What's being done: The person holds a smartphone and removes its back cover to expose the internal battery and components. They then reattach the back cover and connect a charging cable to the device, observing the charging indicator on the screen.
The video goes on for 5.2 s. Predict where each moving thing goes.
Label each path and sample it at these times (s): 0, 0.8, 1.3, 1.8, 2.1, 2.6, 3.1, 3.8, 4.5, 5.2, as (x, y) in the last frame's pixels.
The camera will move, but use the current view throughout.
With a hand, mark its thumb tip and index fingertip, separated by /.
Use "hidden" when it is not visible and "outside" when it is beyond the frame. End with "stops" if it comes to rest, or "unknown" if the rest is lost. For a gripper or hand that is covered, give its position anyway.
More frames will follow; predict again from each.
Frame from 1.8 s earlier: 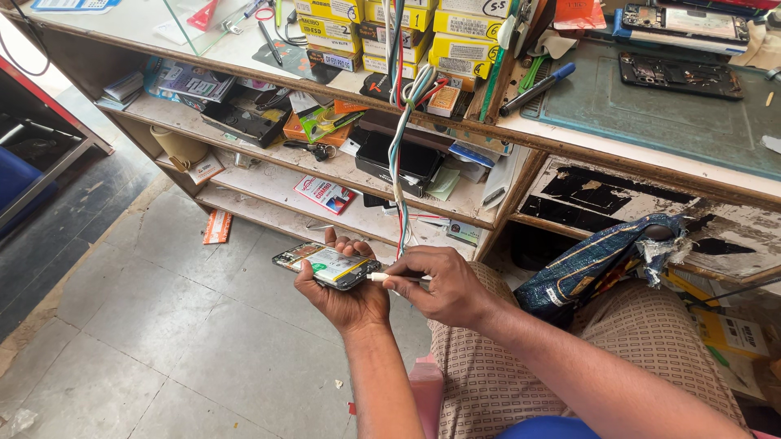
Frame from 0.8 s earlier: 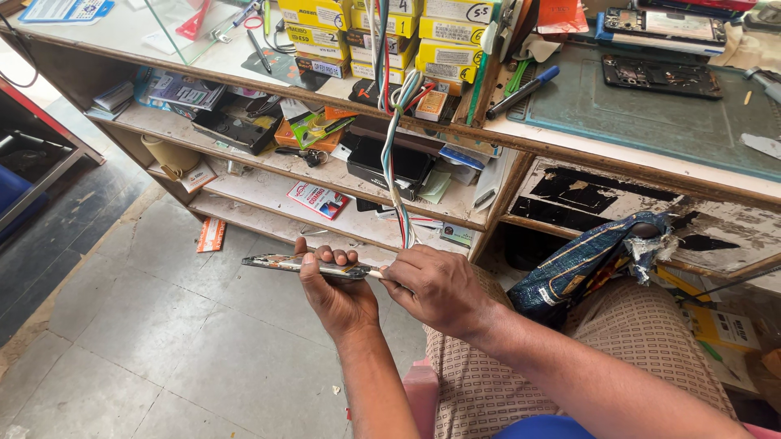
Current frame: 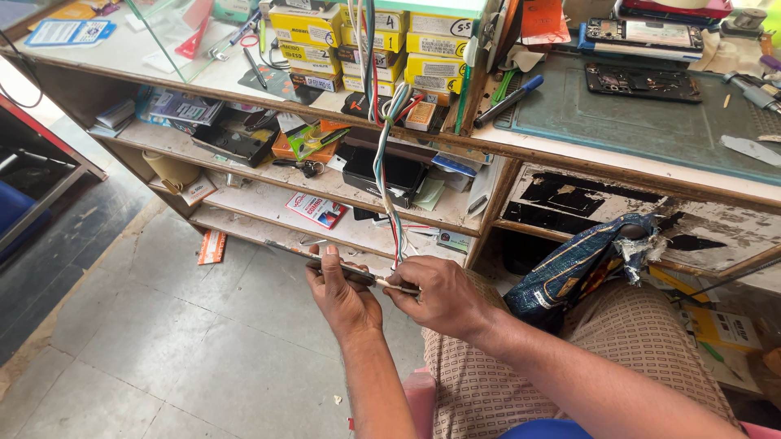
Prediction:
black smartphone: (321, 263) (382, 242) (395, 237) (394, 239) (392, 243) (396, 242) (401, 245) (407, 245) stops
white charging cable: (383, 283) (420, 302) (427, 296) (434, 296) (431, 303) (434, 301) (437, 305) (445, 304) (454, 297) (449, 299)
left hand: (329, 250)/(319, 246) (401, 238)/(361, 226) (404, 247)/(370, 224) (412, 244)/(376, 221) (421, 241)/(378, 226) (424, 239)/(384, 226) (429, 241)/(388, 227) (423, 241)/(397, 228) (368, 243)/(394, 224) (370, 242)/(395, 225)
right hand: (391, 294)/(398, 284) (410, 262)/(413, 253) (422, 252)/(426, 248) (420, 255)/(423, 250) (427, 253)/(430, 237) (512, 169)/(523, 139) (511, 172)/(520, 140) (510, 173)/(519, 142) (473, 195)/(477, 176) (431, 249)/(427, 237)

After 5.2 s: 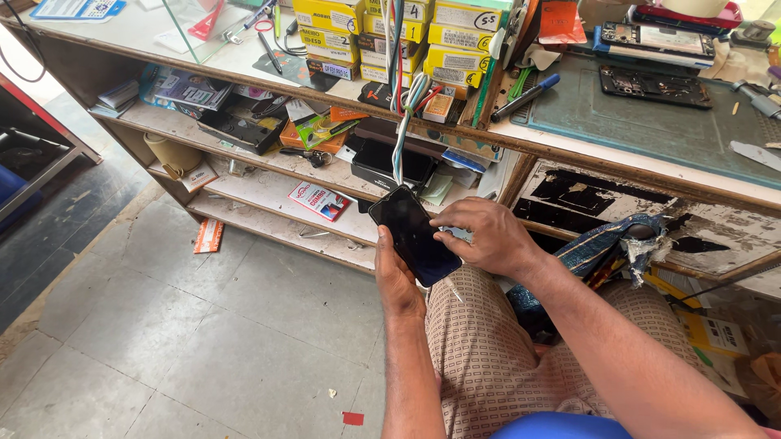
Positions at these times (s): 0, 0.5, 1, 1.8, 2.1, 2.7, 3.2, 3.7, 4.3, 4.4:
right hand: (438, 239)/(435, 227) (462, 197)/(461, 190) (497, 177)/(501, 172) (495, 178)/(498, 181) stops

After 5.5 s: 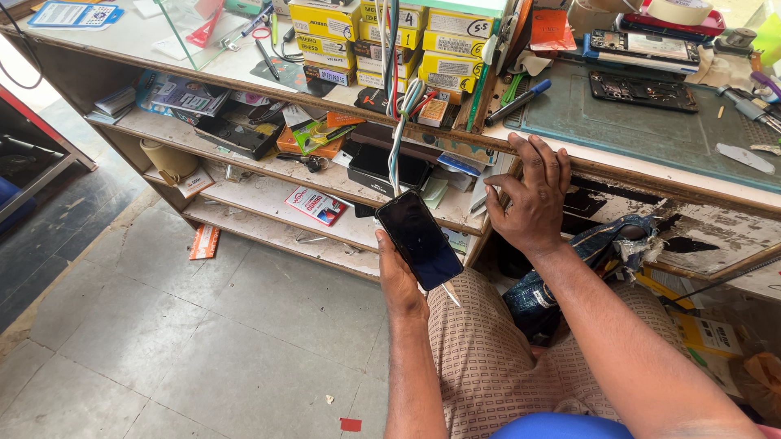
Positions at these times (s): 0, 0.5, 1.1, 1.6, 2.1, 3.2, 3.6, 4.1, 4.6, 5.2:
black smartphone: (419, 240) (408, 243) (413, 244) (419, 246) (426, 246) (432, 247) stops
white charging cable: (451, 294) (444, 293) (449, 296) (451, 299) (453, 305) (450, 309) stops
left hand: (378, 237)/(397, 223) (368, 241)/(388, 221) (371, 237)/(395, 218) (376, 236)/(401, 219) (385, 232)/(418, 219) (390, 231)/(422, 220) (390, 232)/(416, 224) stops
right hand: (488, 187)/(493, 191) (489, 187)/(494, 191) (487, 187)/(492, 191) (487, 187)/(494, 191) (487, 188)/(493, 192) (451, 231)/(467, 234) (447, 246)/(472, 248) (440, 257)/(484, 251) (449, 225)/(482, 236) (502, 180)/(510, 180)

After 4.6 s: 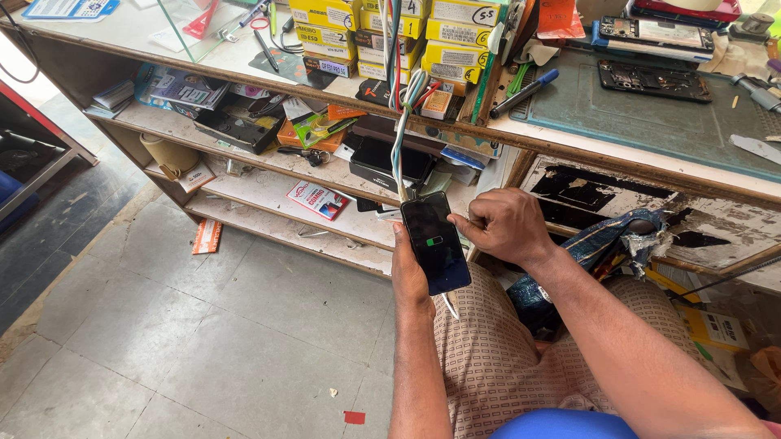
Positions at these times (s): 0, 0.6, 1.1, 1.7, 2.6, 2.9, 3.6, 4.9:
right hand: (452, 220)/(486, 231) (507, 173)/(514, 173) (503, 180)/(510, 182) stops

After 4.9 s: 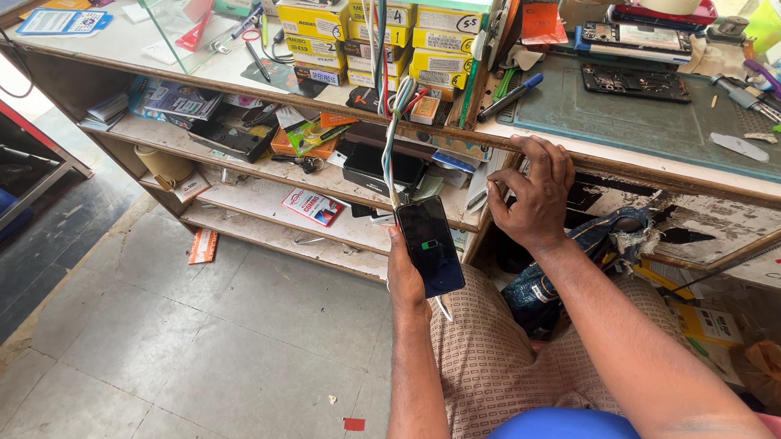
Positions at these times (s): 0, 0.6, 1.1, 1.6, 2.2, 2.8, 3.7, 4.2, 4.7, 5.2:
left hand: (389, 231)/(410, 223) (389, 231)/(409, 223) (389, 231)/(409, 224) (391, 231)/(406, 225) (429, 254)/(423, 229) (419, 231)/(425, 231) (400, 230)/(413, 229) stops

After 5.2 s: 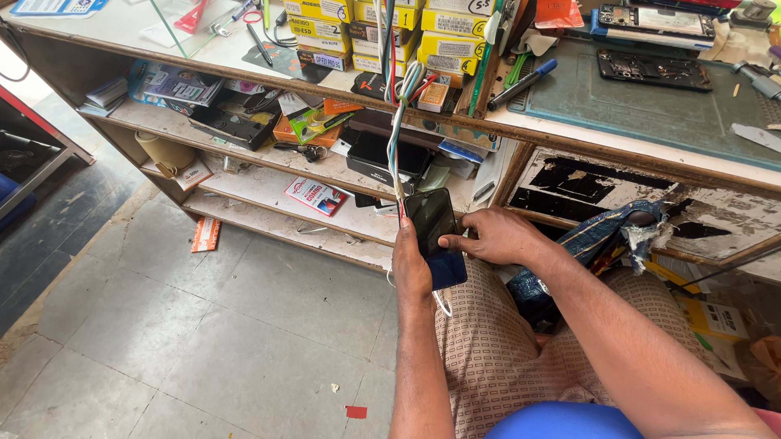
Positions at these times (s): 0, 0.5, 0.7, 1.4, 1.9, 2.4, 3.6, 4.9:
white charging cable: (443, 302) (444, 303) (444, 303) (444, 305) (443, 304) (452, 299) (465, 297) (457, 300)
left hand: (402, 222)/(413, 219) (402, 220)/(410, 219) (402, 221)/(411, 219) (402, 222)/(410, 220) (400, 222)/(409, 221) (419, 220)/(419, 220) (448, 234)/(431, 211) (450, 235)/(428, 210)
right hand: (441, 245)/(466, 246) (441, 247)/(464, 241) (444, 247)/(465, 232) (448, 232)/(468, 229) (451, 245)/(456, 237) (446, 241)/(456, 240) (452, 224)/(450, 228) (453, 225)/(452, 230)

